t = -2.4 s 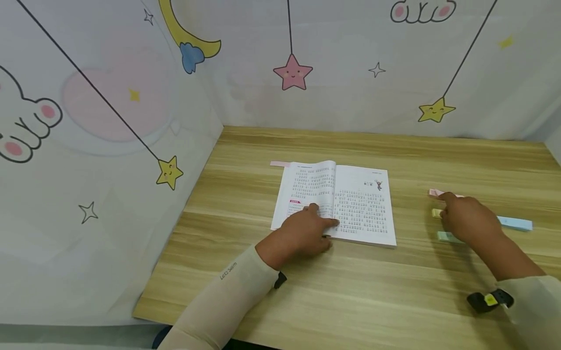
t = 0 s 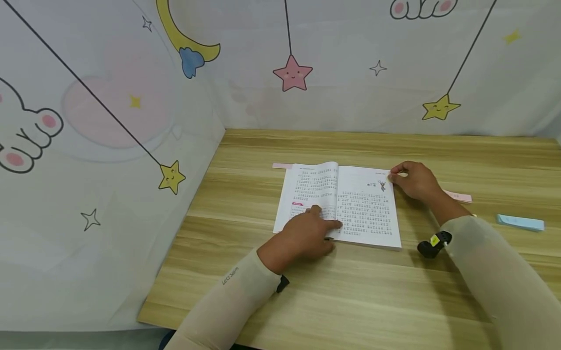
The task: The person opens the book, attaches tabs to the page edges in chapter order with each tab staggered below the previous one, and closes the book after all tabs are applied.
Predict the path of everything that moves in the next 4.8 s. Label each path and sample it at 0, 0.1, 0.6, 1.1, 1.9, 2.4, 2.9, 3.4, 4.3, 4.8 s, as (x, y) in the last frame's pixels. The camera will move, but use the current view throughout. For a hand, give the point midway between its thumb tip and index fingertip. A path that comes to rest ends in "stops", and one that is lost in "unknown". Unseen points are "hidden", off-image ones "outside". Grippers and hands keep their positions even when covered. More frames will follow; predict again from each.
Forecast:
yellow sticky tab: (401, 176) (400, 176) (400, 175) (402, 175) (405, 176) (304, 164) (294, 160) (287, 173) stops
left hand: (332, 234) (331, 233) (332, 234) (331, 233) (334, 224) (328, 207) (303, 194) (328, 212) (326, 204) (327, 212)
right hand: (384, 175) (384, 175) (384, 175) (382, 181) (386, 229) (340, 238) (383, 224) (337, 238) (344, 238) (371, 222)

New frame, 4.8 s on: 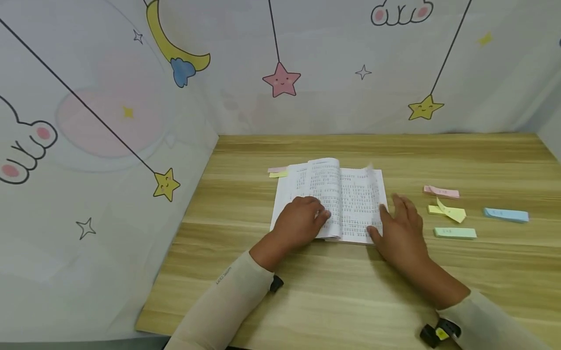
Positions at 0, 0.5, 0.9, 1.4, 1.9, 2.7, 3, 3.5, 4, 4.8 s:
left hand: (319, 212) (312, 205) (321, 209) (311, 207) (322, 209) (315, 212) (317, 214) (317, 214) (307, 197) (315, 197)
right hand: (363, 220) (372, 217) (343, 224) (377, 220) (341, 225) (374, 225) (374, 226) (372, 223) (348, 222) (329, 246)

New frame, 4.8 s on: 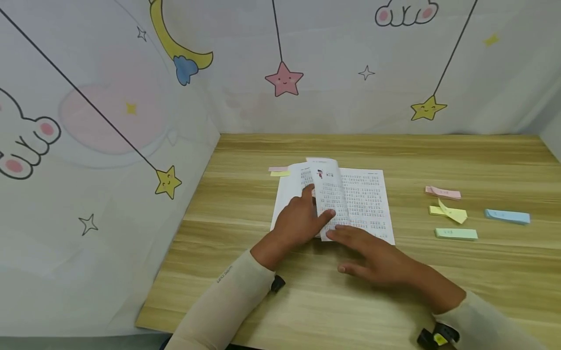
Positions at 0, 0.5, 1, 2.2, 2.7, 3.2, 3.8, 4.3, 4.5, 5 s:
blue sticky tab: (508, 216) (508, 216) (508, 216) (490, 212) (491, 215) (491, 215) (491, 215) (490, 214) (477, 206) (443, 187)
left hand: (316, 197) (318, 220) (326, 223) (331, 234) stops
right hand: (330, 245) (342, 232) (341, 241) (490, 207) (487, 210) (491, 210) stops

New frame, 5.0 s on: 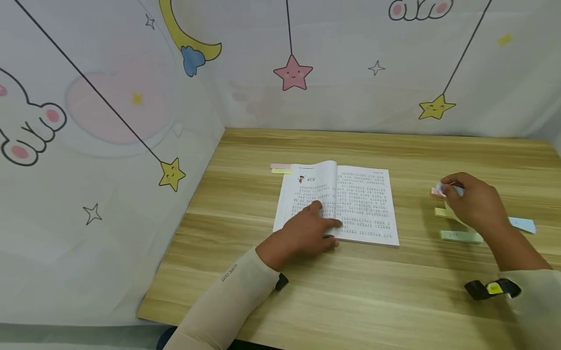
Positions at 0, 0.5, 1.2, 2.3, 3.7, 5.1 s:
blue sticky tab: (451, 189) (404, 183) (399, 179) (394, 178) (288, 177) (288, 177)
left hand: (334, 233) (334, 233) (333, 233) (333, 233) (335, 222) (327, 207)
right hand: (435, 184) (385, 180) (381, 180) (379, 180) (383, 226) (337, 240)

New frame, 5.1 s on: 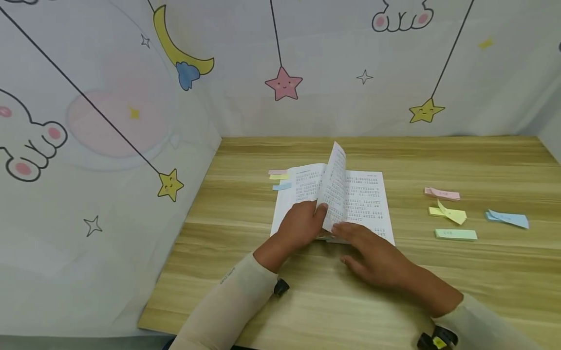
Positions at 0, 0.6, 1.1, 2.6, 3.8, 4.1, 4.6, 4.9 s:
left hand: (321, 210) (320, 216) (310, 206) (314, 213) (329, 208) (331, 210) (322, 197) (331, 205)
right hand: (332, 242) (378, 222) (378, 215) (373, 218) (361, 208) (352, 211) (347, 211) (342, 211)

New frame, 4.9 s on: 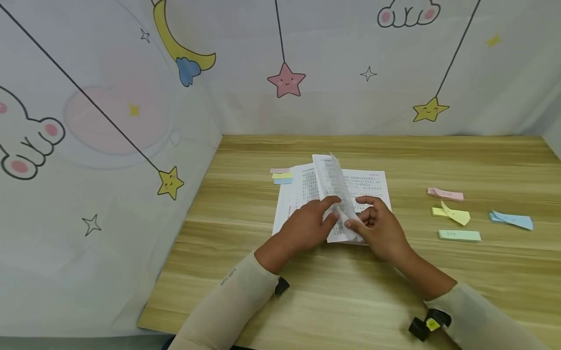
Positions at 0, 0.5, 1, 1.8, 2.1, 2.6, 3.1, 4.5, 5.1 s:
left hand: (333, 205) (312, 209) (316, 215) (309, 214) (323, 211) (314, 209) (319, 214) (324, 212) (320, 210)
right hand: (345, 211) (340, 222) (379, 219) (379, 222) (364, 223) (376, 220) (379, 225) (359, 228) (379, 226)

